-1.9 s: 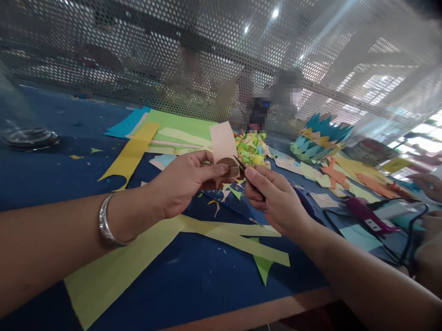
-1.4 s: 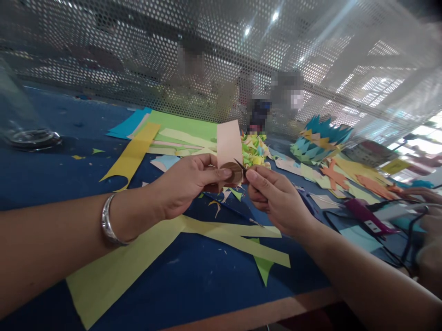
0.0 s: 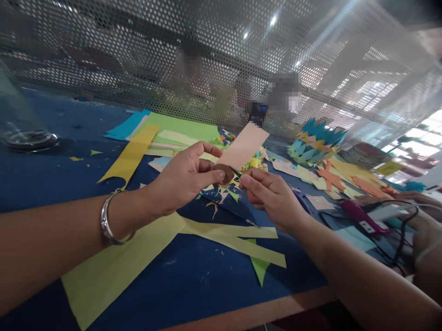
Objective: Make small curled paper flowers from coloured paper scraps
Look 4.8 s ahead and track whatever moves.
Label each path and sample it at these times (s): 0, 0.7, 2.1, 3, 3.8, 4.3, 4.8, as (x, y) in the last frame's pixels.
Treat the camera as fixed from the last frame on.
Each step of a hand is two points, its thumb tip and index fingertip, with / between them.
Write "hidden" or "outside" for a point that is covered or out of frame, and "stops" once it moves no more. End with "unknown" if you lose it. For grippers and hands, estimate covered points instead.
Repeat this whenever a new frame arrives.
small dark red scissors: (240, 176) (239, 177) (235, 180) (237, 178) (235, 182) (234, 183) (243, 180)
pale pink paper strip: (244, 148) (247, 151) (235, 158) (237, 154) (242, 161) (242, 163) (236, 157)
small brown cardboard disc: (222, 174) (221, 175) (217, 175) (218, 174) (221, 182) (221, 183) (216, 176)
left hand: (231, 173)/(222, 159) (230, 175)/(223, 153) (223, 178)/(223, 153) (224, 175)/(222, 149) (228, 184)/(230, 154) (227, 183)/(228, 154) (226, 175)/(221, 149)
right hand: (242, 175)/(245, 190) (241, 177)/(245, 191) (236, 179)/(243, 194) (238, 176)/(244, 193) (238, 183)/(242, 198) (237, 182)/(241, 198) (233, 187)/(244, 196)

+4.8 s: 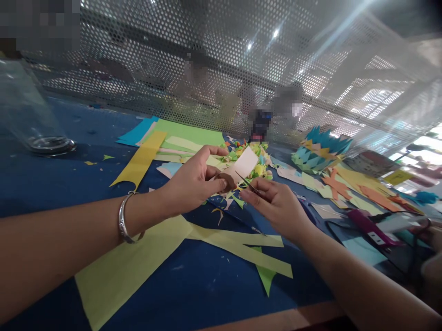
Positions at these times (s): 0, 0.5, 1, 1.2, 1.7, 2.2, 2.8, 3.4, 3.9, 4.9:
pale pink paper strip: (244, 165) (252, 165) (251, 162) (245, 160) (259, 170) (257, 173) (258, 175) (245, 189) (242, 192) (236, 197)
small brown cardboard disc: (224, 182) (234, 191) (225, 177) (226, 175) (234, 186) (232, 185) (232, 185) (231, 185) (232, 196) (237, 181)
left hand: (234, 182)/(229, 156) (244, 195)/(237, 180) (236, 178)/(229, 180) (236, 175)/(231, 177) (244, 188)/(238, 188) (242, 188)/(244, 185) (243, 186)/(244, 187) (242, 187)/(241, 189) (242, 203)/(235, 211) (244, 181)/(239, 192)
right hand: (241, 193)/(251, 202) (242, 192)/(244, 193) (253, 181)/(246, 196) (249, 182)/(246, 200) (248, 184)/(249, 205) (248, 184)/(253, 206) (248, 183)/(255, 206) (248, 183)/(256, 205) (240, 193)/(245, 196) (255, 177)/(251, 200)

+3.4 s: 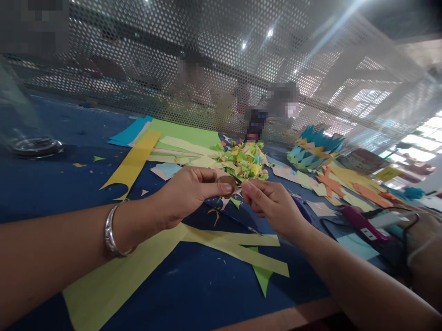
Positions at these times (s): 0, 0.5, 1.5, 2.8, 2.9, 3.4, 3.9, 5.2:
small dark red scissors: (241, 185) (249, 186) (245, 182) (246, 183) (246, 182) (245, 182) (244, 182) (249, 191)
pale pink paper strip: (240, 190) (238, 193) (232, 199) stops
small brown cardboard disc: (227, 186) (228, 197) (232, 182) (233, 183) (233, 183) (232, 183) (229, 184) (228, 195)
left hand: (237, 188)/(237, 190) (238, 204)/(231, 212) (239, 181)/(235, 194) (240, 183)/(237, 191) (240, 183)/(238, 190) (239, 183)/(235, 193) (238, 184)/(237, 193) (237, 202)/(232, 213)
right hand: (244, 184)/(252, 205) (236, 194)/(241, 197) (251, 177)/(247, 201) (251, 178)/(250, 202) (251, 178)/(251, 203) (249, 180)/(251, 202) (248, 182)/(252, 205) (232, 203)/(241, 200)

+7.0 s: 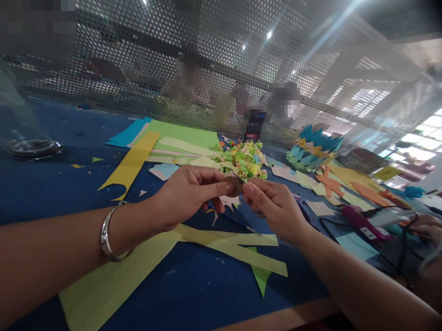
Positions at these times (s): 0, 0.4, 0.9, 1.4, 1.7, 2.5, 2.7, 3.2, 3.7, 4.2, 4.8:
small brown cardboard disc: (232, 186) (229, 186) (230, 191) (223, 179) (216, 170) (228, 187) stops
left hand: (238, 187)/(236, 191) (236, 186)/(233, 193) (240, 193)/(234, 194) (232, 177)/(225, 183) (226, 170)/(216, 176) (238, 187)/(233, 193) (239, 188)/(235, 193) (239, 187)/(234, 194) (236, 185)/(232, 190) (235, 185)/(233, 189) (235, 190)/(235, 193)
right hand: (245, 186)/(251, 206) (244, 187)/(251, 207) (236, 192)/(242, 195) (249, 182)/(243, 197) (248, 182)/(245, 200) (245, 184)/(245, 206) (245, 186)/(245, 207) (245, 184)/(247, 207) (244, 184)/(249, 206) (244, 185)/(252, 205) (243, 187)/(254, 207)

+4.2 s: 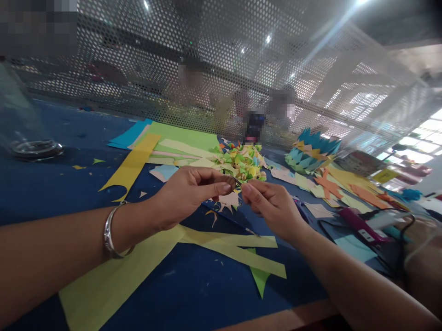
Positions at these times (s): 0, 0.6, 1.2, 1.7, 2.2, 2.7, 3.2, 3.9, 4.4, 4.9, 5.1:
small dark red scissors: (240, 185) (239, 187) (237, 189) (241, 183) (240, 184) (240, 184) (241, 184) (244, 189) (243, 186) (253, 181) (256, 179)
small brown cardboard disc: (225, 185) (225, 188) (224, 191) (222, 205) (216, 218) (207, 219) (203, 207) (192, 207) stops
larger brown cardboard disc: hidden hidden hidden hidden hidden hidden hidden (180, 196) (227, 193) (234, 184) (236, 181)
left hand: (234, 187)/(232, 190) (234, 191)/(234, 195) (232, 195)/(229, 200) (231, 207)/(227, 204) (224, 214)/(221, 216) (215, 210)/(212, 215) (210, 216)/(214, 197) (179, 201)/(187, 191) (230, 200)/(220, 184) (210, 162)/(200, 161) (212, 167)/(202, 164)
right hand: (243, 187)/(251, 206) (242, 189)/(253, 208) (239, 191)/(254, 209) (244, 186)/(253, 203) (240, 189)/(251, 202) (239, 188)/(249, 201) (239, 189)/(248, 200) (235, 194)/(247, 203) (233, 194)/(241, 198) (241, 184)/(249, 191) (244, 183)/(251, 191)

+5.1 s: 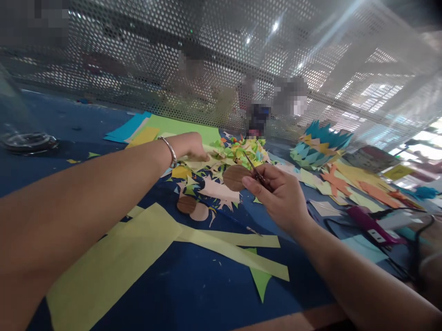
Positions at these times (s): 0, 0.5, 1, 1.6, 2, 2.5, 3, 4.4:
small dark red scissors: (258, 175) (257, 175) (248, 180) (239, 186) (243, 185) (236, 191) (232, 199) (234, 203)
larger brown cardboard disc: (236, 177) (235, 177) (227, 188) (218, 196) (219, 193) (219, 195) (217, 203) (218, 205)
pale yellow paper scrap: (201, 163) (207, 132) (223, 188) (211, 189) (205, 187) (201, 190) (204, 191) (205, 194)
left hand: (211, 162)/(201, 158) (215, 123)/(210, 126) (229, 175)/(222, 171) (224, 183)/(223, 182) (227, 188)/(226, 181) (219, 185)/(220, 186) (220, 184)/(220, 190) (219, 192)/(213, 193)
right hand: (244, 179)/(252, 188) (243, 180)/(251, 187) (233, 184)/(240, 188) (227, 194)/(234, 195) (223, 199)/(233, 185) (219, 209)/(226, 180) (217, 218)/(222, 187) (216, 224)/(220, 190)

